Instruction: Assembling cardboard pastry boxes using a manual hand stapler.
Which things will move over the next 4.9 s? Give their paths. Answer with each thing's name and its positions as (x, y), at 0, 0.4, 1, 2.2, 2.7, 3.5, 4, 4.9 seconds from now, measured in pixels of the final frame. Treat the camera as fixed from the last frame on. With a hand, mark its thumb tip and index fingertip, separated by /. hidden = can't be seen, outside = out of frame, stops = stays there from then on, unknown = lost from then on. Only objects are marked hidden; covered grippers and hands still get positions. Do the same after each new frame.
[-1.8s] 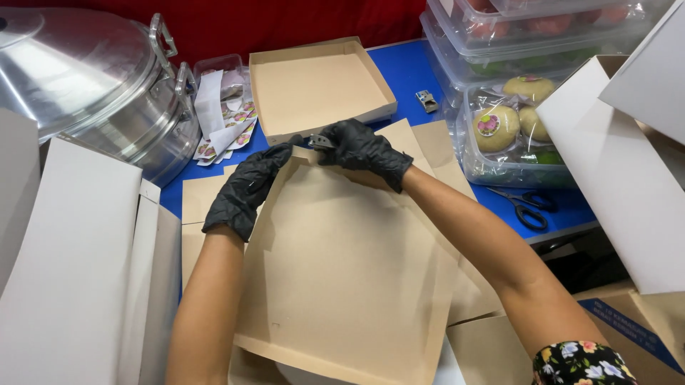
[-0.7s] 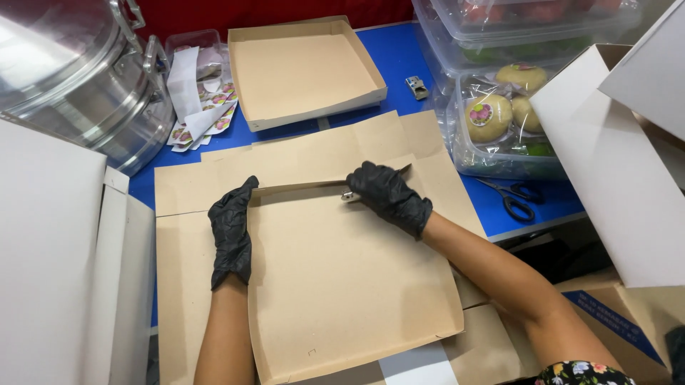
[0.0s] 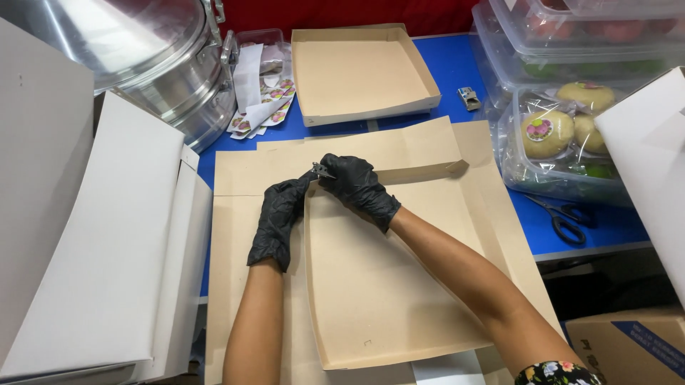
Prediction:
shallow brown cardboard tray: (398, 267) (413, 264) (418, 268) (424, 269) (425, 269) (422, 267) (420, 268) (415, 261)
metal hand stapler: (322, 171) (356, 157) (369, 194) (345, 189) (337, 179) (334, 179) (331, 176) (332, 172)
left hand: (311, 186)/(310, 187) (326, 188)/(323, 182) (331, 186)/(325, 184) (327, 188)/(311, 176) (329, 190)/(312, 177) (328, 185)/(287, 161) (325, 189)/(294, 161) (332, 189)/(310, 147)
right hand: (318, 184)/(325, 173) (343, 165)/(349, 156) (361, 194)/(362, 188) (333, 194)/(337, 174) (329, 192)/(331, 171) (325, 189)/(327, 174) (321, 186)/(323, 169) (324, 187)/(326, 165)

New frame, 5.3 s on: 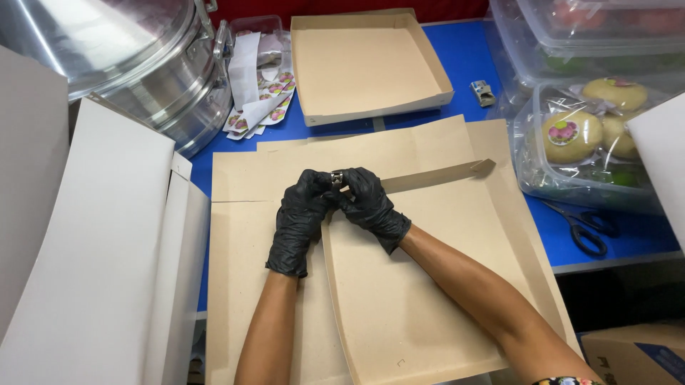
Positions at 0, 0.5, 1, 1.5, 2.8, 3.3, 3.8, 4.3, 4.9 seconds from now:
shallow brown cardboard tray: (426, 276) (411, 285) (397, 275) (387, 277) (362, 263) (377, 244) (383, 233) (380, 238) (384, 238)
metal hand stapler: (337, 179) (404, 141) (445, 155) (426, 168) (431, 306) (432, 227) (459, 232) (434, 223) (392, 239)
left hand: (337, 194)/(330, 177) (304, 219)/(315, 192) (398, 172)/(399, 161) (416, 175)/(414, 169) (297, 187)/(294, 186) (290, 182)/(288, 181) (297, 188)/(296, 188) (296, 187)/(297, 188) (292, 185)/(295, 187)
right hand: (327, 190)/(335, 180) (382, 142)/(385, 133) (432, 171)/(437, 155) (426, 174)/(425, 165) (437, 306)/(424, 281) (437, 234)/(434, 227) (458, 236)/(450, 226) (448, 233)/(443, 224) (394, 252)/(394, 237)

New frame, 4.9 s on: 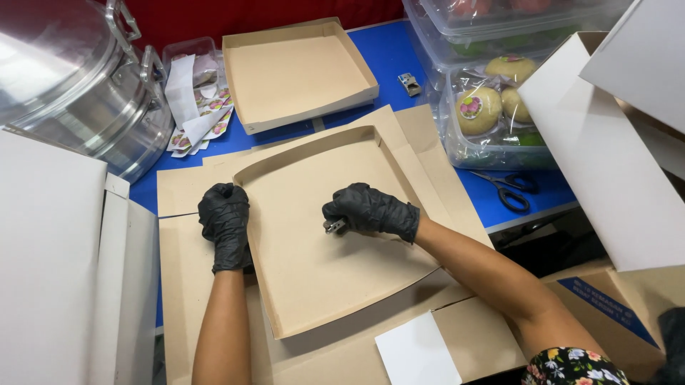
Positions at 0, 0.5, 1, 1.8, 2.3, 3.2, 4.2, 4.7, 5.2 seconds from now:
shallow brown cardboard tray: (334, 228) (332, 229) (333, 228) (340, 237) (340, 237) (346, 234) (366, 241) (366, 230) (308, 232)
metal hand stapler: (335, 225) (330, 225) (328, 240) (352, 150) (326, 216) hidden (312, 182) (315, 122) (364, 68)
left hand: (235, 190)/(239, 192) (235, 190)/(240, 191) (236, 190)/(239, 189) (238, 186)/(239, 185) (239, 186)/(241, 186) (248, 187)/(245, 187) (271, 181)/(270, 178) (289, 150)/(288, 144) (295, 116)/(292, 114)
right hand: (338, 237)/(336, 223) (335, 236)/(334, 225) (328, 234)/(326, 231) (337, 180)/(338, 164) (329, 234)/(327, 217) (403, 75)/(418, 66) (302, 157)/(300, 176) (302, 131)/(300, 128) (364, 47)/(351, 67)

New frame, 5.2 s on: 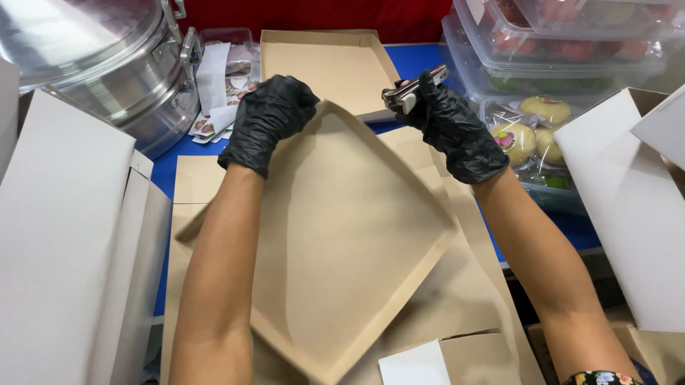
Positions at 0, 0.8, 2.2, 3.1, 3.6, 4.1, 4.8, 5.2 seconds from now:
shallow brown cardboard tray: (326, 241) (315, 292) (318, 292) (316, 293) (315, 292) (314, 293) (317, 290) (309, 284)
metal hand stapler: (414, 89) (385, 150) (394, 154) (370, 170) (366, 167) (367, 165) (363, 163) (410, 142)
left hand: (334, 124)/(330, 121) (360, 183)/(355, 173) (357, 186)/(351, 167) (359, 184)/(353, 174) (361, 194)/(354, 166) (368, 184)/(353, 151) (367, 186)/(359, 162) (343, 182)/(344, 167)
right hand: (420, 69)/(399, 85) (368, 158)/(373, 141) (394, 153)/(387, 147) (358, 179)/(358, 160) (353, 181)/(355, 173) (354, 176)/(359, 171) (352, 181)/(364, 176) (399, 140)/(402, 134)

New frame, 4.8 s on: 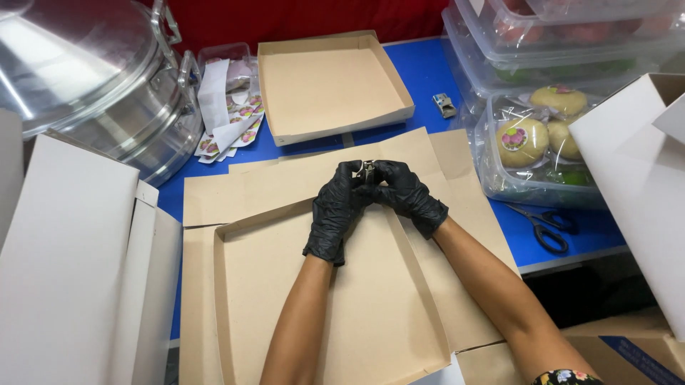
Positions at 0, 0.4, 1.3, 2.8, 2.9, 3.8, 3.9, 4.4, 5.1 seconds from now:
shallow brown cardboard tray: (330, 302) (322, 295) (328, 241) (348, 72) stops
metal hand stapler: (367, 171) (415, 145) (415, 148) (425, 142) (420, 141) (427, 150) (422, 158) (459, 151) (458, 154)
large cardboard box blank: (294, 187) (294, 187) (294, 187) (294, 187) (294, 187) (380, 273) (382, 272) (369, 288) (370, 303)
left hand: (372, 194)/(363, 170) (349, 191)/(349, 176) (258, 188)/(221, 152) (346, 177)/(347, 152) (353, 191)/(337, 156) (355, 192)/(344, 143) (353, 191)/(343, 144) (342, 177)/(339, 132) (339, 175)/(338, 155)
right hand: (357, 190)/(369, 184) (403, 144)/(406, 137) (389, 172)/(396, 149) (397, 145)/(403, 139) (393, 149)/(399, 142) (419, 165)/(434, 137) (416, 171)/(432, 142) (434, 172)/(447, 154) (462, 162)/(466, 128)

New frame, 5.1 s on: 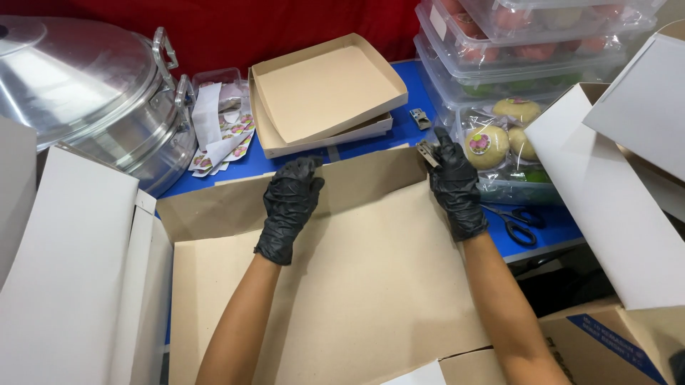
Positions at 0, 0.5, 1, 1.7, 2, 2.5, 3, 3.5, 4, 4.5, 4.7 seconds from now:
metal hand stapler: (428, 156) (353, 193) (365, 189) (363, 174) (361, 186) (343, 191) (274, 206) (283, 213) (271, 226) (312, 144) (350, 127)
large cardboard box blank: (348, 278) (342, 296) (343, 291) (343, 293) (348, 295) (354, 298) (366, 300) (365, 299) (372, 307) (358, 288) (347, 262)
left hand: (322, 179)/(320, 161) (323, 204)/(323, 186) (245, 210)/(230, 183) (264, 226)/(248, 213) (262, 253)/(255, 247) (231, 259)/(216, 255) (236, 273)/(195, 236) (223, 283)/(194, 270) (261, 254)/(255, 250) (247, 197)/(246, 187) (234, 148)/(233, 139)
right hand: (432, 163)/(433, 132) (373, 198)/(359, 184) (377, 205)/(362, 189) (365, 190)/(350, 172) (363, 197)/(348, 177) (345, 199)/(329, 177) (287, 214)/(273, 194) (295, 216)/(289, 205) (278, 223)/(284, 211) (308, 162)/(319, 148) (335, 145)/(342, 131)

